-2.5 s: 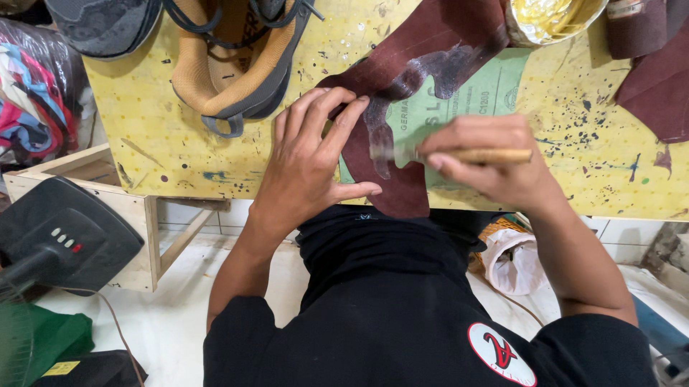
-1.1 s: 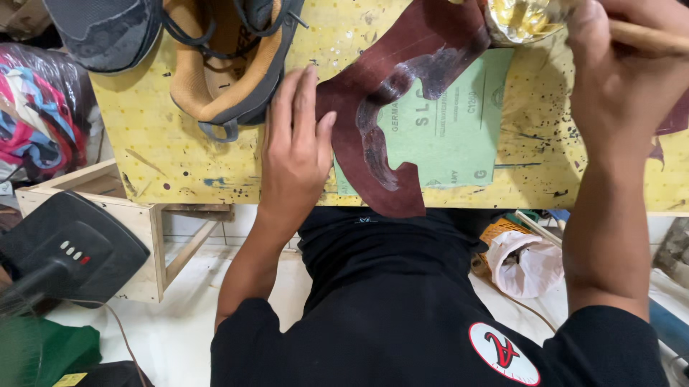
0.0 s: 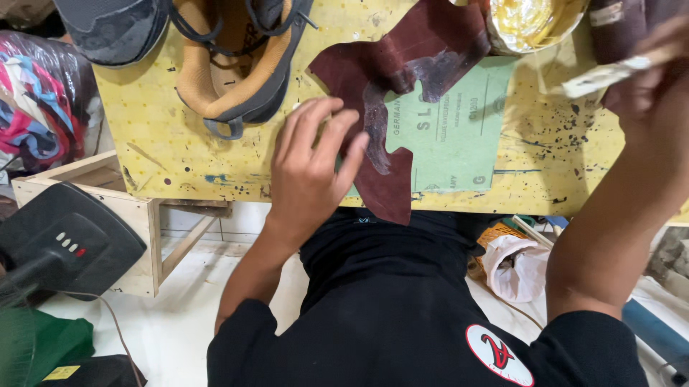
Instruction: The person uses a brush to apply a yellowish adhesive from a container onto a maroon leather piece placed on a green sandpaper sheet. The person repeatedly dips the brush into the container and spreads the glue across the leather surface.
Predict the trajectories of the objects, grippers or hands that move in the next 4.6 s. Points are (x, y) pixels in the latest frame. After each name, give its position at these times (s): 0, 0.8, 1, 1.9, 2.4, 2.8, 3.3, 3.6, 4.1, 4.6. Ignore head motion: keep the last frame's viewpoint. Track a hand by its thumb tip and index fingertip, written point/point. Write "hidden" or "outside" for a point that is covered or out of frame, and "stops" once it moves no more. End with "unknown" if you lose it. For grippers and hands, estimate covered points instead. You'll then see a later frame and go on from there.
wooden-handled glue brush: (635, 65) (471, 151) (459, 143) (465, 147) (457, 169) (480, 194) (503, 194) (487, 203) (429, 214) (447, 198)
left hand: (360, 128)/(353, 116) (381, 191)/(352, 127) (380, 191)/(352, 127) (380, 190)/(352, 127) (380, 189)/(352, 127) (381, 187)/(352, 127) (377, 185)/(355, 127) (355, 166)/(350, 130) (368, 184)/(356, 138) (367, 183)/(355, 138)
right hand: (635, 66)/(630, 40) (435, 152)/(435, 158) (427, 147)/(425, 142) (435, 158)/(430, 153) (430, 168)/(433, 163) (450, 180)/(448, 180) (482, 191)/(479, 177) (467, 196)/(464, 186) (417, 210)/(418, 198) (423, 189)/(423, 180)

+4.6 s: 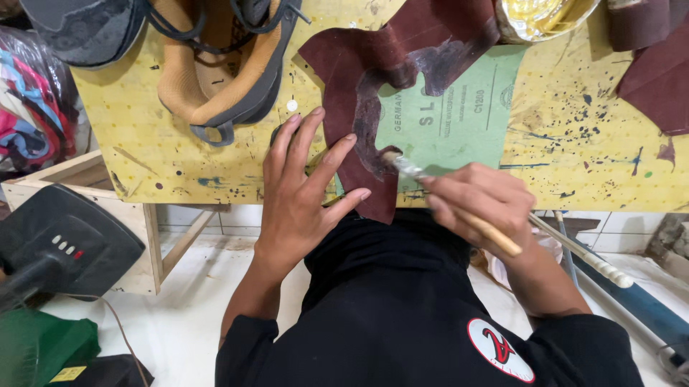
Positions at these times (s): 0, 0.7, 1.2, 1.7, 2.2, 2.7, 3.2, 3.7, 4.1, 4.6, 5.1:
wooden-handled glue brush: (452, 204) (468, 194) (457, 189) (482, 163) (460, 167) (470, 175) (531, 172) (664, 15) (587, 90) (504, 172) (464, 175)
curved maroon leather piece: (367, 71) (369, 73) (368, 74) (367, 74) (368, 74) (366, 73) (367, 73) (368, 58) (367, 54) stops
left hand: (368, 187)/(354, 141) (369, 189)/(354, 141) (369, 190)/(354, 142) (367, 192)/(352, 142) (367, 192)/(352, 142) (368, 190)/(353, 142) (369, 189)/(353, 141) (365, 169)/(353, 125) (373, 178)/(349, 118) (369, 193)/(356, 141) (377, 196)/(354, 141)
right hand: (427, 195)/(426, 185) (439, 182)/(437, 178) (435, 185)/(429, 182) (440, 159)/(434, 163) (428, 164)/(422, 163) (434, 164)/(431, 164) (498, 152)/(490, 159) (608, 10)/(598, 51) (675, 31)/(677, 48) (481, 158)/(471, 155) (435, 172)/(434, 165)

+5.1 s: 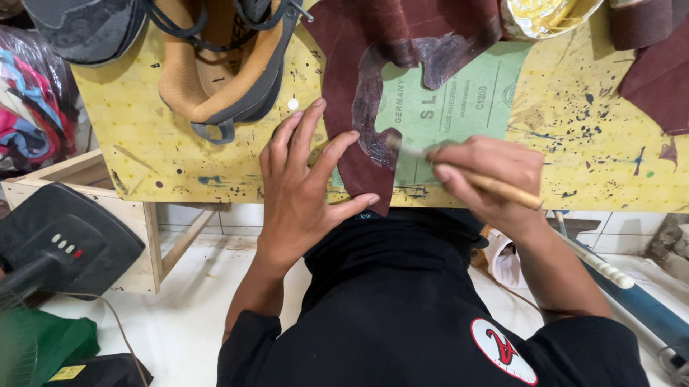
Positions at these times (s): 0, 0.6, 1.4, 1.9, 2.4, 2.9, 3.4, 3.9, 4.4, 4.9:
wooden-handled glue brush: (465, 173) (464, 168) (463, 176) (478, 177) (668, 24) (635, 13) (672, 62) (452, 192) (441, 224) (445, 208)
curved maroon leather piece: (369, 47) (370, 47) (369, 48) (369, 49) (369, 51) (369, 50) (373, 44) (377, 37) stops
left hand: (378, 195)/(355, 139) (378, 183)/(353, 138) (378, 186)/(353, 138) (376, 187)/(353, 139) (375, 185)/(354, 140) (362, 181)/(357, 139) (360, 186)/(357, 128) (353, 161)/(356, 112) stops
right hand: (436, 169)/(435, 163) (431, 166)/(429, 159) (433, 166)/(429, 170) (443, 179)/(437, 184) outside/(628, 3) outside/(577, 19) (688, 73)/(668, 55) (431, 193)/(426, 182) (419, 215)/(413, 211) (423, 200)/(418, 197)

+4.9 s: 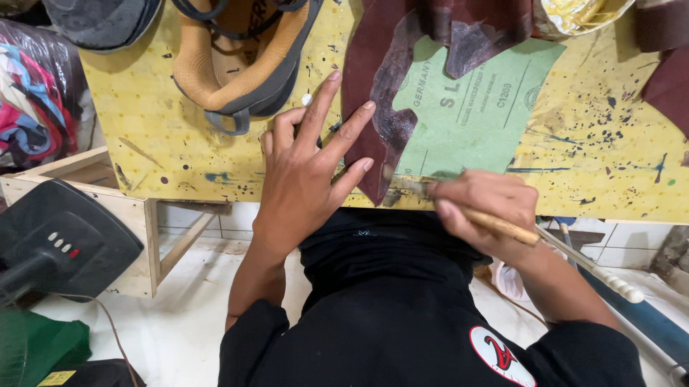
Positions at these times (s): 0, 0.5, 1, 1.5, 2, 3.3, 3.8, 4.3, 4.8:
wooden-handled glue brush: (463, 209) (467, 176) (454, 213) (459, 204) (548, 146) outside outside (605, 56) (542, 84)
curved maroon leather piece: (398, 27) (397, 28) (398, 28) (390, 38) (386, 88) (388, 125) (388, 121) stops
green sandpaper sheet: (449, 102) (449, 102) (449, 102) (445, 109) (445, 141) (451, 159) stops
left hand: (368, 161)/(372, 107) (355, 152)/(371, 108) (356, 152)/(372, 109) (361, 162)/(369, 125) (393, 239)/(383, 197) (383, 79)/(415, 41) (417, 67)/(440, 32) (406, 42)/(447, 10) (413, 50)/(450, 9)
right hand: (440, 200)/(433, 197) (444, 177)/(435, 173) (426, 204)/(419, 205) (440, 193)/(430, 189) (506, 159)/(521, 143) outside outside (575, 32)/(561, 33) (510, 80)/(502, 78)

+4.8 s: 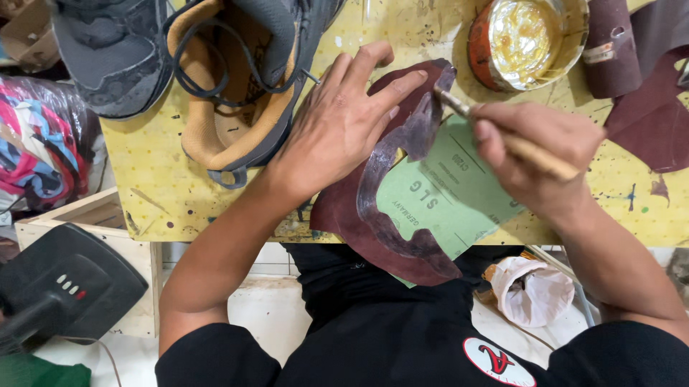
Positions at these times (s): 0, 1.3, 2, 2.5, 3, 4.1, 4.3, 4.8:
wooden-handled glue brush: (506, 134) (600, 70) (566, 103) (626, 82) (533, 144) (466, 156) (470, 147) (461, 146)
left hand: (393, 106)/(421, 74) (384, 99)/(411, 65) (376, 108)/(387, 81) (347, 132)/(384, 103) (353, 173)/(359, 139) (344, 167)/(357, 134) stops
right hand: (477, 132)/(471, 129) (592, 52)/(576, 44) (561, 65)/(566, 112) (675, 51)/(654, 63) (531, 140)/(508, 132) (441, 152)/(432, 143) (448, 149)/(436, 141) (442, 139)/(433, 130)

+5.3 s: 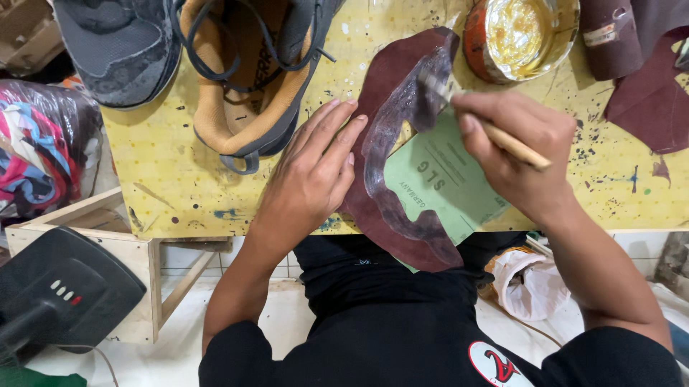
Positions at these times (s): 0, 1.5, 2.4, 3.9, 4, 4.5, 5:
wooden-handled glue brush: (484, 123) (448, 152) (612, 66) (411, 182) (419, 162) (398, 162) (426, 197)
curved maroon leather piece: (372, 146) (370, 145) (364, 145) (345, 151) stops
left hand: (346, 152)/(365, 119) (341, 150)/(367, 112) (336, 144)/(364, 115) (323, 189)/(321, 153) (323, 190)/(321, 153) (328, 199)/(317, 150) (328, 197)/(317, 150)
right hand: (471, 105)/(462, 101) (428, 159)/(417, 149) (587, 38)/(571, 37) (388, 184)/(380, 178) (394, 170)/(387, 166) (383, 169)/(374, 164) (409, 207)/(396, 212)

